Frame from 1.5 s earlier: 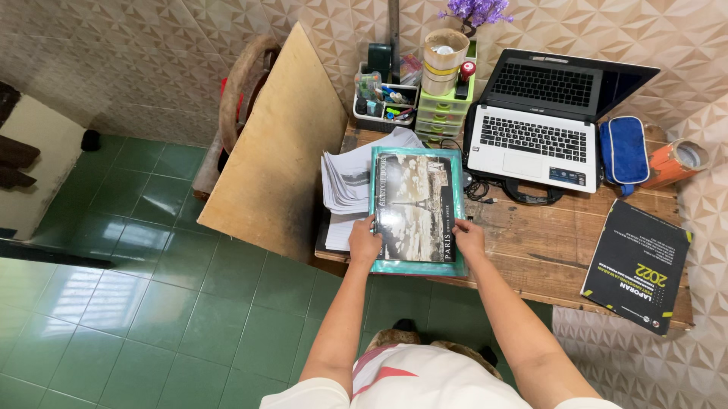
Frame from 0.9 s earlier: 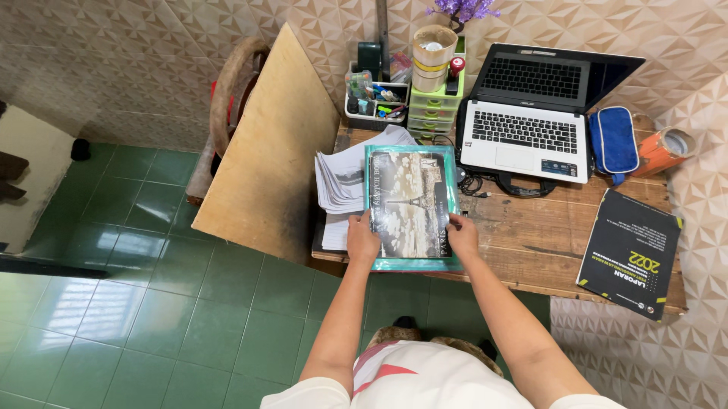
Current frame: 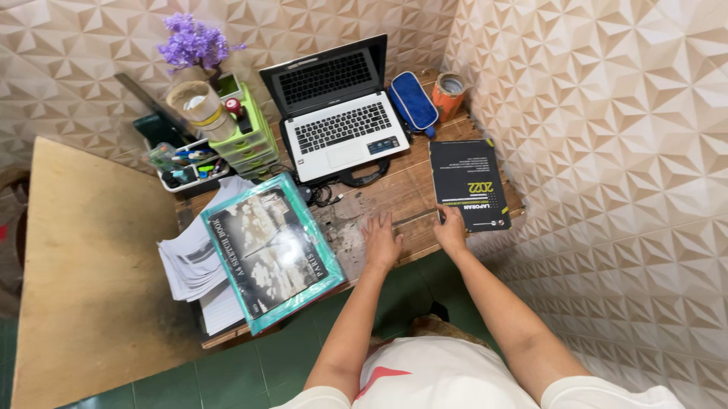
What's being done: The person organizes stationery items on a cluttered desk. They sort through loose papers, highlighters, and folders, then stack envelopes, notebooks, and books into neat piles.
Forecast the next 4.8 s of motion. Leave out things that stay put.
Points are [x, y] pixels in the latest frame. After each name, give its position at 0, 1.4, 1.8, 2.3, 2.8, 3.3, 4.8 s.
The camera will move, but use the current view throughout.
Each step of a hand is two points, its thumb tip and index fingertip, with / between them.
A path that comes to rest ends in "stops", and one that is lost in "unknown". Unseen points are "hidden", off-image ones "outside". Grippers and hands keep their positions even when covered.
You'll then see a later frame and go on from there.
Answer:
black Laporan 2022 book: [469, 185] [468, 191] [465, 191] [403, 186] [277, 239] [244, 260] [253, 254]
left hand: [400, 237]/[387, 212] [438, 227]/[425, 217] [432, 230]/[423, 221] [389, 229]/[375, 227] [272, 278]/[258, 273] [243, 292]/[230, 285] [254, 282]/[244, 283]
right hand: [433, 218]/[438, 205] [489, 214]/[496, 207] [491, 206]/[496, 200] [442, 203]/[444, 195] [331, 233]/[329, 224] [300, 245]/[301, 235] [304, 247]/[318, 231]

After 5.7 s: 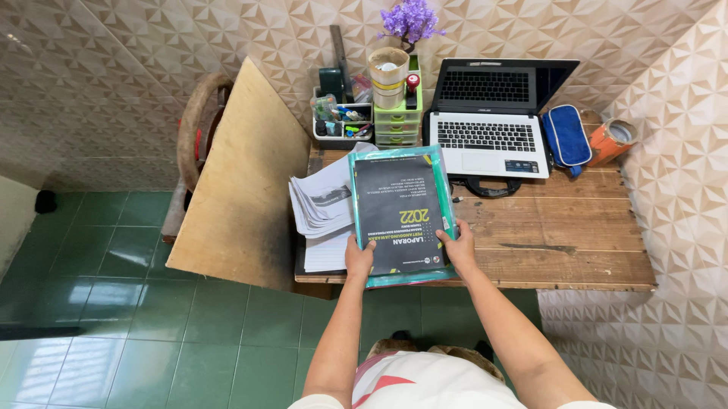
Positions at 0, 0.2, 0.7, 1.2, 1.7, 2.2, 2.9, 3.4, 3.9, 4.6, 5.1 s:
black Laporan 2022 book: [399, 215] [402, 217] [400, 222] [400, 225] [424, 218] [507, 221] [580, 240] [576, 243] [574, 240] [579, 237] [582, 237]
teal plastic folder: [404, 217] [408, 218] [406, 224] [406, 229] [431, 221] [517, 225] [591, 244] [586, 246] stops
left hand: [373, 242]/[362, 235] [377, 244]/[366, 237] [376, 249]/[367, 243] [373, 252]/[368, 244] [398, 243]/[392, 235] [485, 243]/[477, 234] [565, 260]/[553, 251] [565, 262]/[552, 257] [570, 261]/[549, 248] [602, 290]/[568, 238] [583, 304]/[579, 248]
right hand: [437, 232]/[448, 221] [441, 234]/[452, 223] [439, 239]/[451, 227] [439, 243]/[450, 232] [467, 240]/[479, 228] [560, 250]/[574, 239] [643, 261]/[659, 251] [639, 260]/[655, 249] [636, 261]/[650, 247] [610, 279]/[620, 247] [624, 309]/[613, 255]

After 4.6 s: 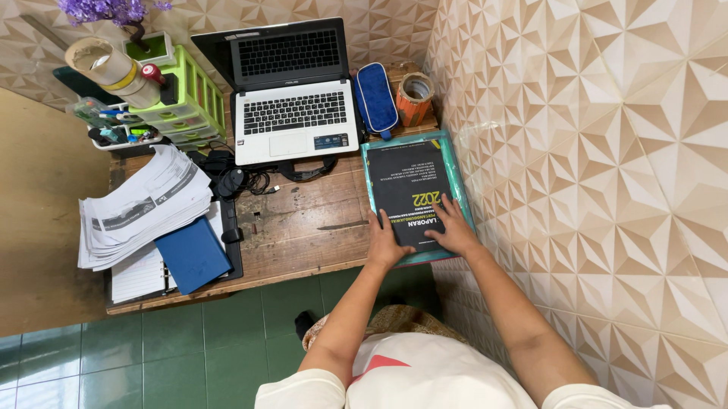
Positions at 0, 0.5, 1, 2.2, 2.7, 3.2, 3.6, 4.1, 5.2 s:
blue notebook: [192, 253] [192, 253] [192, 253] [192, 253] [193, 252] [198, 252] [194, 249] [204, 242] [208, 230]
left hand: [415, 251]/[378, 208] [404, 268]/[393, 214] [422, 253]/[395, 218] [213, 288]/[182, 270] [199, 274]/[169, 265] [189, 269]/[171, 263] [169, 268]/[162, 257] [184, 266]/[174, 243] [194, 238]/[204, 234]
right hand: [427, 236]/[433, 202] [441, 263]/[423, 214] [418, 252]/[422, 212] [212, 277]/[209, 249] [213, 263]/[216, 238] [214, 254]/[224, 234] [213, 249]/[222, 240] [232, 243]/[241, 230] [230, 231]/[248, 208]

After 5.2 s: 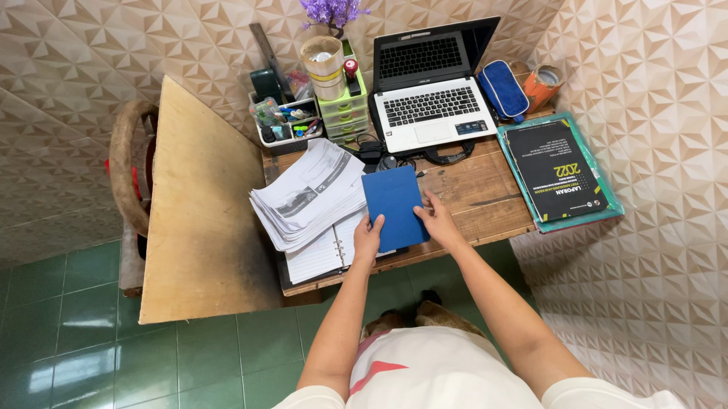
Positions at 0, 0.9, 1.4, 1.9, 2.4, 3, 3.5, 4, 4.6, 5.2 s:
blue notebook: [395, 208] [485, 186] [534, 172] [549, 154] [541, 150] stops
left hand: [381, 216]/[382, 215] [472, 202]/[460, 183] [510, 173]/[508, 158] [532, 169]/[510, 157] [518, 169]/[510, 154] [528, 182]/[522, 157] [493, 186]/[485, 165] [417, 225]/[400, 207] [355, 258]/[332, 243] [355, 260]/[331, 240]
right hand: [415, 208]/[424, 189] [507, 187]/[507, 171] [552, 181]/[548, 179] [552, 170]/[552, 173] [546, 175]/[555, 168] [551, 182]/[551, 163] [503, 184]/[502, 162] [424, 219]/[420, 195] [390, 236]/[393, 212] [385, 221]/[400, 207]

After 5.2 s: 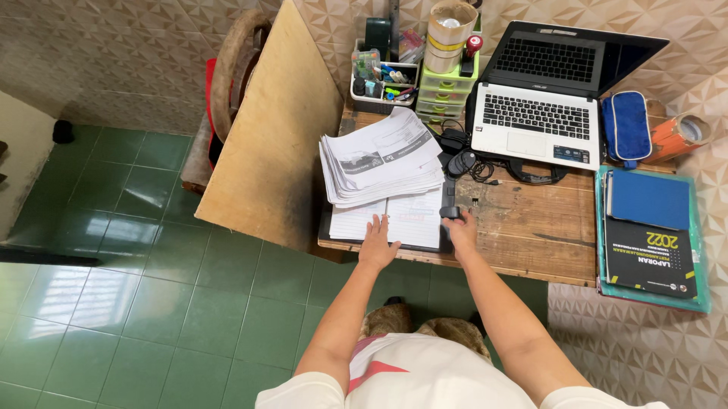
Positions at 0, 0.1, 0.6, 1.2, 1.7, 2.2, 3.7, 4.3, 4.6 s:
black ring binder planner: [387, 214] [388, 214] [389, 214] [415, 219] [450, 237] [453, 243] [506, 226] [516, 221] [515, 222]
left hand: [399, 243]/[383, 215] [400, 245]/[384, 215] [398, 242]/[386, 218] [411, 235]/[401, 217] [411, 253]/[397, 234] [399, 258]/[377, 247] [477, 228]/[469, 201] [534, 250]/[527, 208] [539, 251]/[550, 213]
right hand: [443, 218]/[463, 209] [445, 218]/[463, 209] [443, 221]/[448, 214] [473, 231]/[473, 225] [510, 250]/[509, 244] [512, 262]/[522, 255] [532, 239]/[540, 230] [540, 244]/[541, 223] [543, 243]/[550, 234]

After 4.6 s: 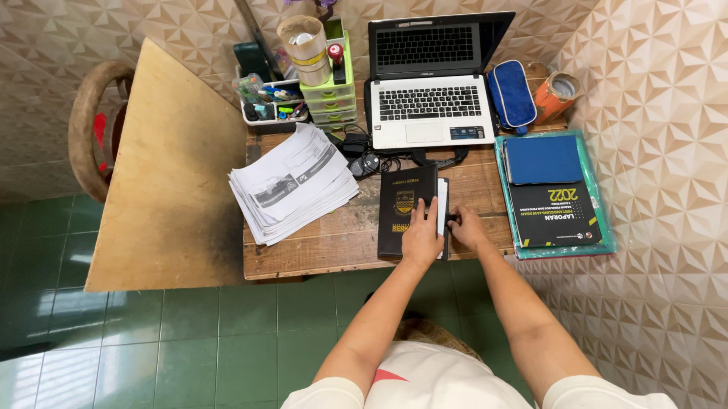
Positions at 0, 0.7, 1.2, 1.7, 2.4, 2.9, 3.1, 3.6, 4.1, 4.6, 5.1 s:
black ring binder planner: [411, 212] [413, 212] [410, 215] [409, 216] [410, 215] [411, 215] [414, 210] [485, 201] [561, 221] [564, 214] [566, 214]
left hand: [435, 235]/[434, 197] [436, 246]/[434, 210] [421, 261]/[429, 225] [418, 249]/[417, 220] [393, 223]/[372, 212] [395, 222]/[372, 209] [397, 218]/[376, 202] [456, 204]/[444, 181] [524, 225]/[509, 195] [538, 223]/[518, 196] [537, 223]/[517, 195]
right hand: [449, 222]/[454, 212] [448, 219]/[452, 214] [434, 215]/[439, 213] [430, 216]/[438, 211] [432, 212]/[438, 216] [433, 208]/[439, 215] [437, 204]/[438, 207] [510, 212]/[514, 212] [578, 237]/[577, 236] [560, 229]/[572, 240] [562, 232]/[611, 229]

